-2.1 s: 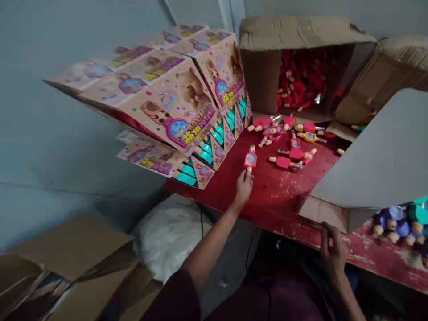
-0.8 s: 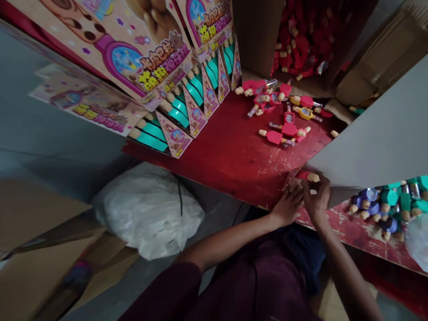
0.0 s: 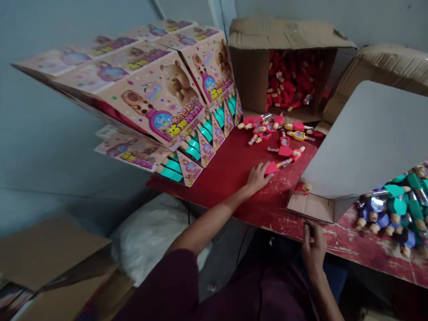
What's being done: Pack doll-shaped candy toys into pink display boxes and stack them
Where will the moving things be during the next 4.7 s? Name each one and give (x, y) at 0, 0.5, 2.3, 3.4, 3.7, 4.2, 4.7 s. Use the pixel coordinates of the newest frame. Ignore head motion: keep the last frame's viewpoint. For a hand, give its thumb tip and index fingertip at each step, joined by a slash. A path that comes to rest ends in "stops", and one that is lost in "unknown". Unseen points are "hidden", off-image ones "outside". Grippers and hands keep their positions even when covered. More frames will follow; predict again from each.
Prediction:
red doll candy toy: (272, 168) (282, 221) (299, 195) stops
red doll candy toy: (285, 152) (285, 152) hidden (299, 207) (300, 214) (298, 209) (299, 204)
left hand: (271, 174)/(267, 163) (269, 226)/(272, 208) unknown
right hand: (305, 227)/(303, 221) (287, 227)/(285, 214) (308, 232)/(306, 224) (303, 213)/(300, 205) (307, 219)/(303, 210) (306, 214)/(304, 206) (305, 208)/(304, 201)

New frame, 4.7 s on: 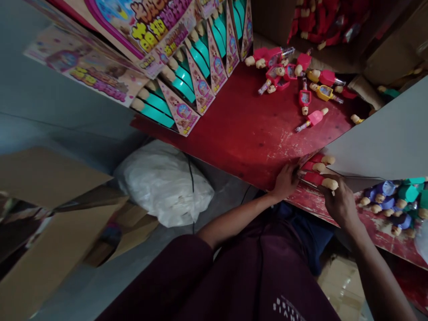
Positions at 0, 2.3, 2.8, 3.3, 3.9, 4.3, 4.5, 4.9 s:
red doll candy toy: (317, 180) (277, 164) stops
yellow doll candy toy: hidden (396, 150) (366, 196) (355, 196) (285, 160) (282, 149) (294, 147) (294, 147)
right hand: (321, 185)/(321, 177) (410, 168)/(412, 162) (370, 199)/(367, 192) (356, 205)/(371, 195) (290, 164)/(284, 160) (282, 152)/(285, 145) (302, 156)/(301, 153) (354, 126)/(363, 123)

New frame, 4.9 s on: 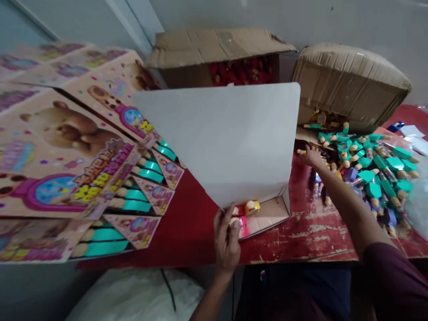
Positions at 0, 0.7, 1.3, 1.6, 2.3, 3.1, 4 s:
yellow doll candy toy: (308, 152) (342, 196) (265, 222) (265, 216) (258, 210) stops
left hand: (235, 222)/(233, 206) (239, 218)/(238, 201) (239, 219)/(238, 201) (238, 220)/(237, 202) (242, 218)/(240, 202) (243, 218)/(241, 202) (240, 221)/(239, 201)
right hand: (302, 155)/(308, 150) (339, 207)/(341, 187) (269, 225)/(259, 220) (265, 221)/(257, 214) (289, 193)/(284, 191) unknown

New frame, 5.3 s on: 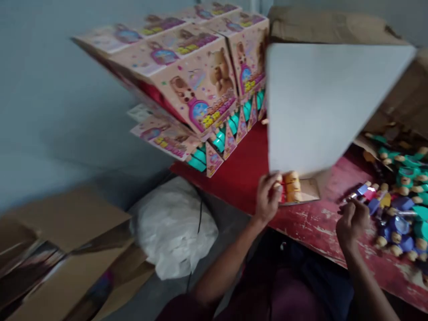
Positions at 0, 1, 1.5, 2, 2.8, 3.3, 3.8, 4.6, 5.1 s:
display box with tall white-backed lid: (314, 116) (280, 110) (364, 138) stops
red doll candy toy: hidden (332, 183) (357, 209) (329, 208) (324, 191) stops
red doll candy toy: hidden hidden (283, 135) (283, 135) (283, 135) (283, 135) (296, 230) (333, 212) (326, 205)
left hand: (279, 188)/(279, 174) (255, 177)/(254, 165) (301, 190)/(303, 178) (302, 190)/(303, 178) (288, 182)/(290, 169) (278, 142)/(277, 138) unknown

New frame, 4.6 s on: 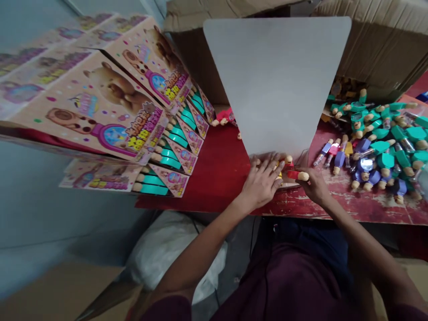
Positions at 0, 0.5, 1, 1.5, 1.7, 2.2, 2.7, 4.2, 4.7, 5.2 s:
red doll candy toy: (295, 176) (289, 173) (289, 168) stops
purple doll candy toy: (326, 149) (326, 149) (326, 149) (324, 150) (338, 165) (318, 180) (299, 192) (290, 179) stops
teal doll candy toy: hidden hidden hidden hidden hidden hidden hidden hidden (391, 164) (395, 183)
left hand: (281, 178)/(286, 160) (281, 178)/(286, 161) (280, 178)/(288, 162) (280, 178)/(287, 162) (280, 178)/(288, 162) (281, 177)/(285, 162) (281, 177)/(285, 160) (282, 176)/(288, 156) (262, 153)/(243, 133) (259, 146)/(256, 163)
right hand: (299, 178)/(296, 172) (291, 176)/(290, 176) (308, 164)/(305, 165) (325, 149)/(327, 150) (335, 171)/(336, 164) (311, 185)/(313, 182) (302, 194)/(293, 186) (361, 181)/(364, 177) (393, 172)/(396, 169) (420, 183)/(405, 186)

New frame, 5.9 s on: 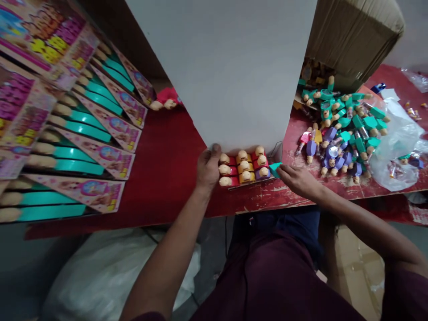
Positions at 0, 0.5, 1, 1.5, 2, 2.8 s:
display box with tall white-backed lid: (234, 89) (235, 80) (232, 70) (233, 78) stops
teal doll candy toy: (276, 169) (272, 157) (275, 153) stops
teal doll candy toy: hidden hidden hidden (346, 136) (339, 158) (283, 174)
right hand: (284, 176)/(275, 173) (275, 158)/(270, 157) (281, 154)/(277, 149) (339, 132)/(348, 134) (340, 152)/(331, 151) (291, 175)/(282, 171)

